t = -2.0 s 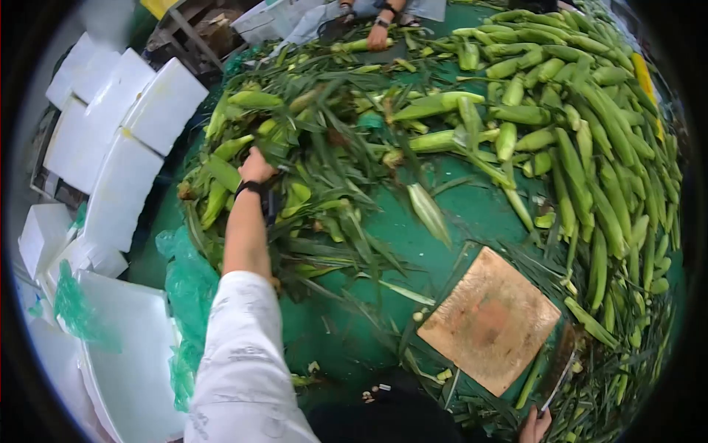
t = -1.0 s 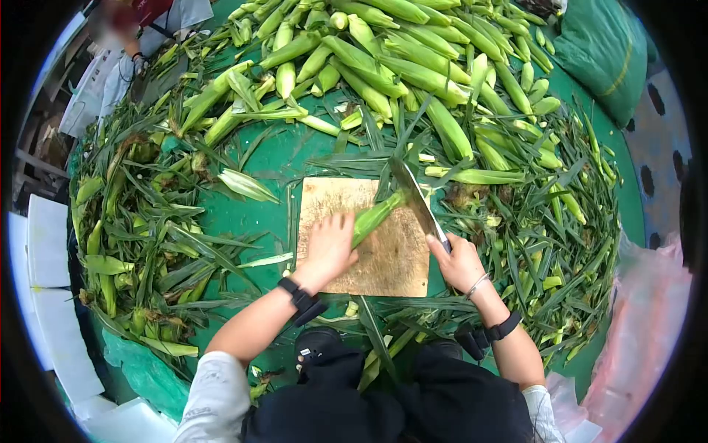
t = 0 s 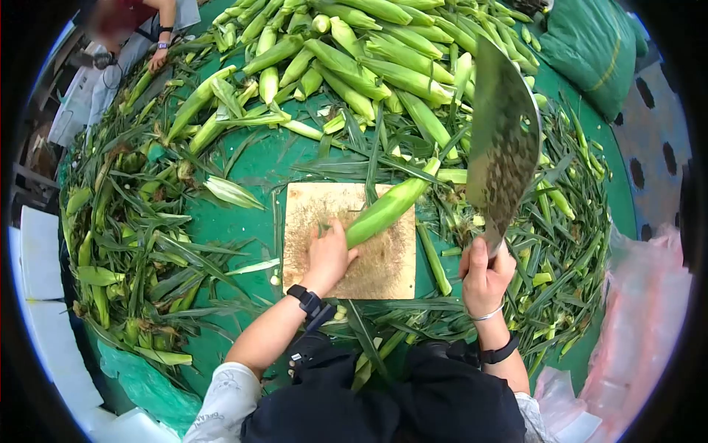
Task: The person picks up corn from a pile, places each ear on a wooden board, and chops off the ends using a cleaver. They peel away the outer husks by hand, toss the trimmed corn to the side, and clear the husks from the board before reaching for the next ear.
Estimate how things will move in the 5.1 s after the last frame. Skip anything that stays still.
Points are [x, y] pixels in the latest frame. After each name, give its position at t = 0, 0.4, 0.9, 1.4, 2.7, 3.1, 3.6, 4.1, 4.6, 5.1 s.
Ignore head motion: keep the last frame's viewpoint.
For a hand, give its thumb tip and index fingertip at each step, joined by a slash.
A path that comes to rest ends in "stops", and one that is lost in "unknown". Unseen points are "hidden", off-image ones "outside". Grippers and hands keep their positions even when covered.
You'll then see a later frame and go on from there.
steel cleaver: [501, 150] [414, 233] [512, 259] [461, 262] [388, 132] [375, 245] [578, 233] [358, 283] [391, 247] [431, 134]
green ear of corn: [382, 213] [339, 245] outside hidden hidden hidden hidden hidden hidden hidden
green ear of corn: hidden hidden hidden [177, 195] [320, 246] [350, 302] [403, 88] hidden hidden hidden
green ear of corn: [100, 276] [100, 276] [100, 276] [100, 276] [100, 276] [100, 276] [100, 276] [98, 272] [324, 215] [342, 252]
left hand: [356, 242]/[338, 224] [302, 279]/[295, 261] [227, 137]/[221, 119] [216, 221]/[218, 221] [319, 268]/[305, 246] [361, 286]/[359, 287] [412, 97]/[404, 79] [106, 262]/[100, 284] [311, 250]/[310, 228] [334, 281]/[319, 252]
right hand: [480, 240]/[475, 245] [432, 272]/[438, 283] [504, 304]/[505, 310] [468, 310]/[472, 311] [390, 247]/[394, 249] [396, 283]/[409, 292] [550, 246]/[549, 255] [401, 312]/[404, 299] [421, 292]/[435, 289] [431, 242]/[443, 247]

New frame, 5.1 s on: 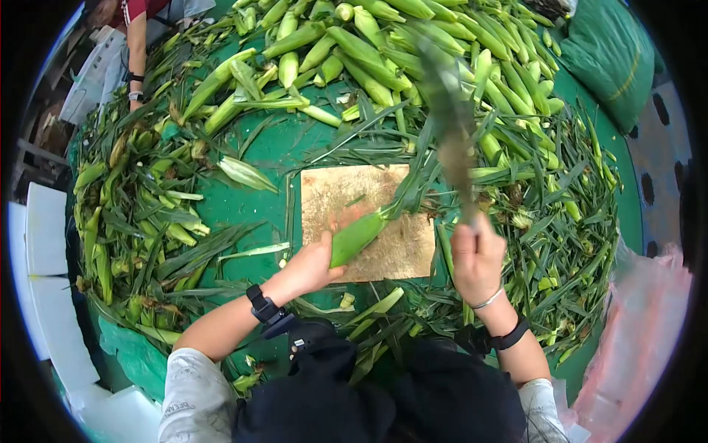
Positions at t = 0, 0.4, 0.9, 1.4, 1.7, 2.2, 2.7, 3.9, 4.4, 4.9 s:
steel cleaver: [450, 127] [453, 231] [451, 201] [502, 257] [480, 271] [456, 252] [454, 261] [506, 165] [445, 226] [372, 241]
green ear of corn: [352, 240] [338, 244] [362, 202] [340, 37] hidden hidden hidden hidden hidden hidden
green ear of corn: hidden hidden hidden hidden hidden [132, 301] [118, 255] [363, 222] [330, 250] [348, 281]
left hand: [342, 269]/[329, 239] [334, 264]/[323, 234] [322, 195]/[309, 189] [276, 63]/[286, 60] [123, 218]/[116, 219] [144, 277]/[145, 278] [121, 250]/[131, 250] [374, 240]/[374, 206] [341, 271]/[326, 241] [363, 283]/[362, 267]
right hand: [444, 235]/[455, 241] [457, 273]/[460, 291] [440, 257]/[444, 266] [491, 289]/[495, 292] [469, 295]/[474, 298] [465, 300]/[472, 304] [465, 311]/[470, 321] [503, 234]/[501, 251] [442, 265]/[447, 279] [393, 287]/[406, 291]

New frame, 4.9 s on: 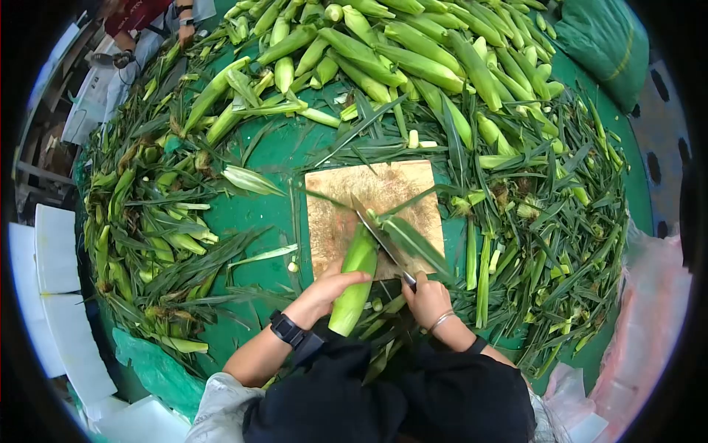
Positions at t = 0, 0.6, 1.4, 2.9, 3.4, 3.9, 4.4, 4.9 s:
steel cleaver: [379, 238] [582, 256] [475, 262] [432, 236] [493, 268] [454, 259] [550, 158] [531, 173]
green ear of corn: [355, 279] [410, 67] hidden hidden hidden hidden hidden hidden
green ear of corn: hidden hidden [377, 197] [369, 225] outside hidden hidden hidden
green ear of corn: hidden hidden [189, 212] [189, 212] [189, 212] [211, 199] [388, 232] [377, 208]
left hand: [371, 280]/[370, 265] [407, 93]/[412, 82] [340, 247]/[344, 245] [346, 217]/[342, 216] outside/[361, 7] [234, 202]/[227, 209] [365, 259]/[357, 220] [374, 206]/[372, 191]
right hand: [403, 282]/[416, 286] [550, 306]/[558, 307] [481, 316]/[486, 314] [447, 284]/[451, 292] [495, 314]/[499, 316] [466, 307]/[474, 308] [500, 256]/[494, 264] [518, 246]/[513, 262]

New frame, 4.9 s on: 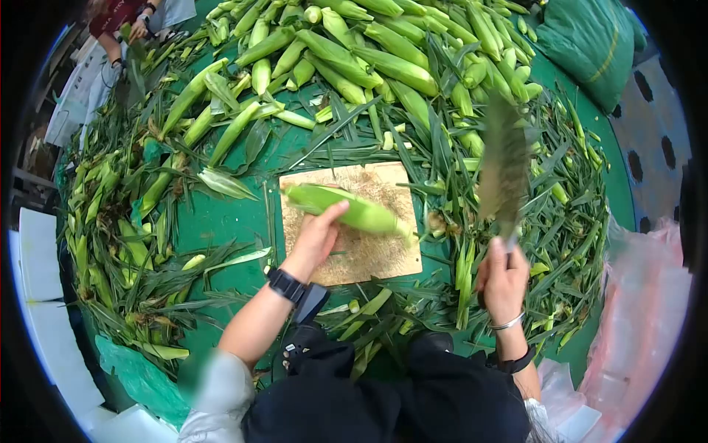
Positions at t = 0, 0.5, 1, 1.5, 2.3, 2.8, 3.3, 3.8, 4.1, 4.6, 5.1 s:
steel cleaver: [503, 172] [423, 235] [424, 237] [417, 239] [405, 215] [413, 187] [409, 240] [410, 238] [416, 249] [431, 114] [428, 206]
green ear of corn: [348, 209] [332, 163] hidden hidden hidden hidden hidden hidden hidden hidden hidden
green ear of corn: hidden hidden [125, 232] [269, 202] [322, 232] [327, 205] outside hidden hidden hidden hidden
green ear of corn: hidden hidden hidden hidden hidden hidden hidden [121, 275] [269, 223] [341, 213] [352, 207]
left hand: [345, 207]/[344, 193] [319, 152]/[329, 153] [136, 229]/[127, 233] [261, 239]/[252, 221] [328, 242]/[325, 215] [314, 203]/[311, 197] [254, 55]/[268, 54] [129, 265]/[135, 268] [274, 273]/[254, 254] [346, 237]/[325, 217] [342, 202]/[339, 192]
right hand: [492, 244]/[487, 261] [417, 283]/[418, 296] [424, 287]/[435, 284] [422, 292]/[429, 300] [420, 251]/[429, 263] [417, 248]/[416, 260] [427, 282]/[437, 281] [418, 290]/[436, 287] [427, 296]/[438, 303] [441, 220]/[444, 232] [439, 248]/[446, 264]

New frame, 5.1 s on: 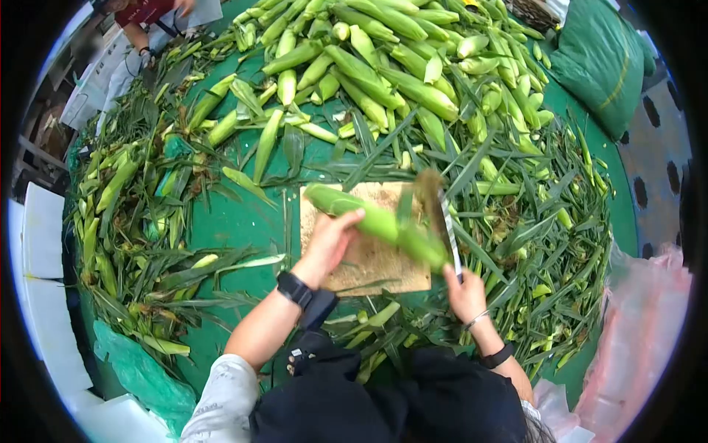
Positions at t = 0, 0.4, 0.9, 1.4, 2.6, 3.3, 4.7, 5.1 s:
steel cleaver: [441, 225] [409, 232] [427, 275] hidden [583, 176] [472, 198] [412, 209] [460, 185]
green ear of corn: [371, 221] [341, 230] [417, 242] hidden hidden hidden hidden hidden
green ear of corn: hidden hidden hidden hidden [374, 230] [288, 247] [387, 289] [382, 290]
left hand: [362, 216]/[359, 206] [336, 228]/[333, 222] [416, 253]/[409, 230] unknown
right hand: [449, 266]/[454, 282] [427, 271]/[430, 286] [430, 291]/[437, 303] unknown

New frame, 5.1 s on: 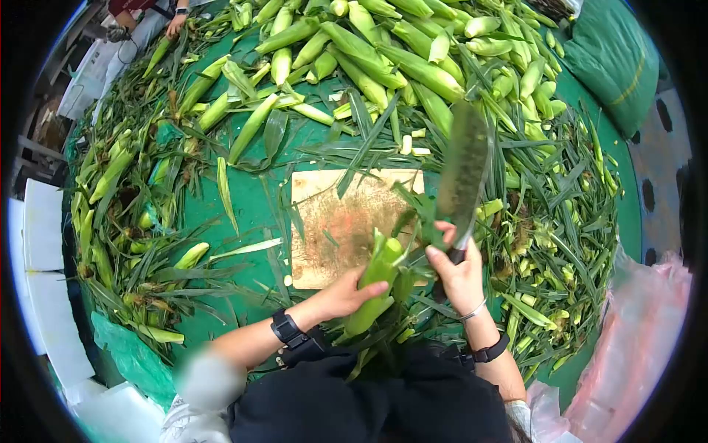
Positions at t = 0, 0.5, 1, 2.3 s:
steel cleaver: [464, 177] [504, 232] hidden [458, 230]
green ear of corn: [373, 288] [338, 238] hidden hidden
green ear of corn: [190, 258] [190, 258] hidden [334, 223]
left hand: [385, 282]/[386, 269] [341, 185]/[346, 200] unknown
right hand: [430, 251]/[441, 237] [492, 297]/[498, 290] unknown

